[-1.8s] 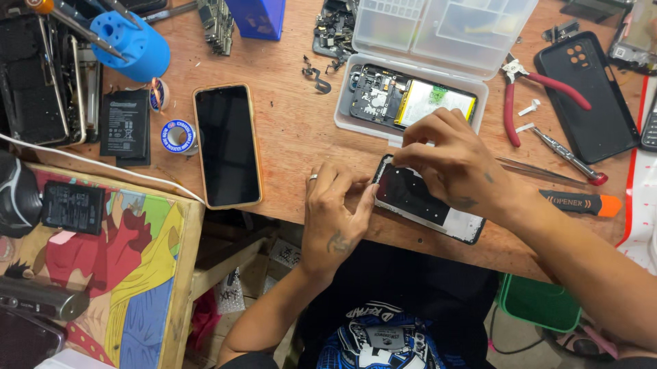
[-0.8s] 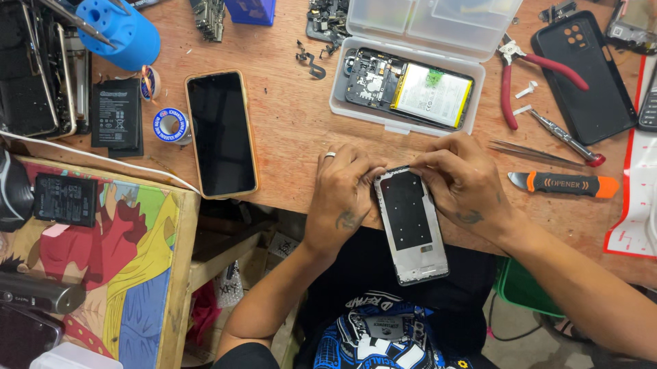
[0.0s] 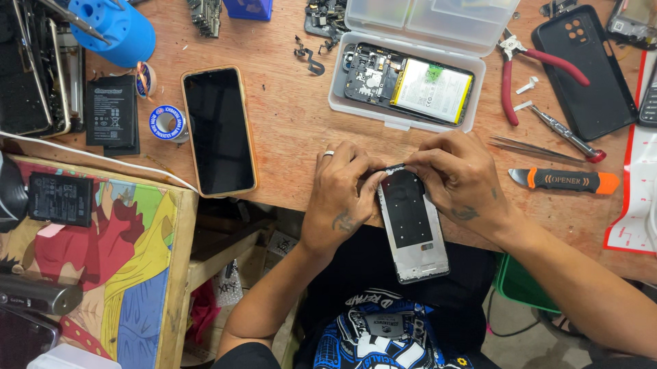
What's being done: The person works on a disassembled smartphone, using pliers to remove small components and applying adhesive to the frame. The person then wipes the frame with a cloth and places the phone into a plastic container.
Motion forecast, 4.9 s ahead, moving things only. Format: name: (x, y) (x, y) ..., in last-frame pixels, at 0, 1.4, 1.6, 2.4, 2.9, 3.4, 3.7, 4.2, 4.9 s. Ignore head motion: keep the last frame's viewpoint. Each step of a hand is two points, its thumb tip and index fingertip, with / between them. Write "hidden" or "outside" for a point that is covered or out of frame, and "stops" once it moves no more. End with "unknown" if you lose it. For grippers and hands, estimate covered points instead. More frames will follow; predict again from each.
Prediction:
black and silver phone frame: (413, 223) (405, 224) (403, 224) (401, 223) (404, 222) (405, 221) (404, 222) (402, 216) (401, 218)
left hand: (383, 175)/(378, 171) (392, 165)/(382, 164) (393, 166)/(381, 165) (395, 165)/(382, 167) (394, 164)/(382, 166) (386, 167)/(383, 161) (391, 172)/(389, 164) (403, 174)/(397, 161) (402, 171)/(399, 164)
right hand: (410, 168)/(412, 159) (413, 170)/(410, 157) (413, 169)/(411, 157) (415, 165)/(416, 155) (411, 166)/(414, 155) (421, 163)/(417, 148) (422, 163)/(431, 142) stops

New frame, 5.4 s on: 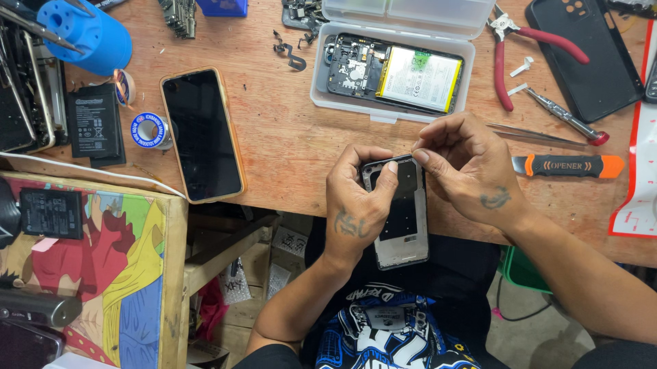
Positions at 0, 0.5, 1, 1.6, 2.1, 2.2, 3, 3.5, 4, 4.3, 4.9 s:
black and silver phone frame: (397, 211) (397, 211) (397, 212) (399, 213) (398, 214) (399, 214) (393, 217) (398, 217) (398, 219) (405, 218) (422, 177)
left hand: (396, 164)/(392, 157) (396, 163)/(393, 158) (397, 164)/(395, 159) (398, 168)/(394, 157) (395, 167)/(388, 154) (394, 165)/(388, 154) (384, 154)/(385, 157) (385, 155)/(384, 160) (372, 149)/(388, 162) (383, 149)/(382, 164) (354, 140)/(363, 152)
right hand: (418, 157)/(426, 136) (410, 166)/(416, 138) (406, 166)/(412, 143) (409, 160)/(412, 144) (404, 165)/(404, 152) (406, 164)/(404, 151) (419, 171)/(403, 153) (405, 160)/(406, 151) (408, 158)/(406, 150) (415, 153)/(410, 140) (418, 217)/(430, 129)

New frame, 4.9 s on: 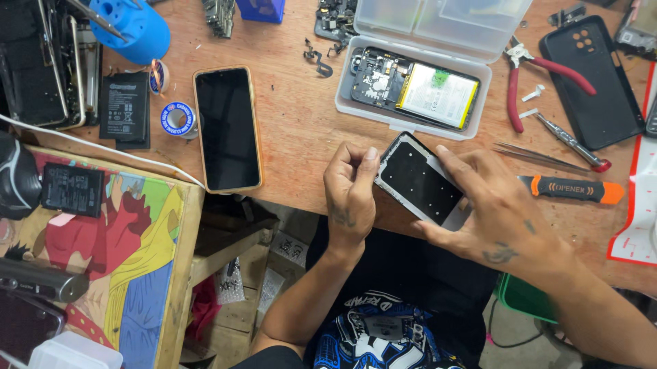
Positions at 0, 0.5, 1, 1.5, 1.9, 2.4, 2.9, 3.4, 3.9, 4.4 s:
black and silver phone frame: (431, 190) (417, 76) (408, 86) (412, 94) (412, 94) (412, 94) hidden hidden hidden hidden
clear plastic container with hinged lid: (423, 56) (423, 56) (423, 56) (423, 56) (428, 51) (416, 85) (416, 87) (403, 84) (401, 87) (430, 119)
left hand: (368, 149)/(375, 161) (349, 155)/(361, 152) (361, 157)/(369, 154) (358, 155)/(365, 151) (348, 118)/(328, 92) (339, 114)/(324, 83) (351, 110)/(353, 80) (354, 116)/(354, 82) (352, 115)/(346, 78) (380, 122)/(362, 83)
right hand: (423, 229)/(442, 145) (425, 126)/(439, 32) (416, 126)/(428, 63) (463, 69)/(472, 38) outside (486, 107)/(512, 82) (399, 138)/(436, 110) (390, 127)/(423, 73) (417, 125)/(429, 60) (434, 166)/(477, 100)

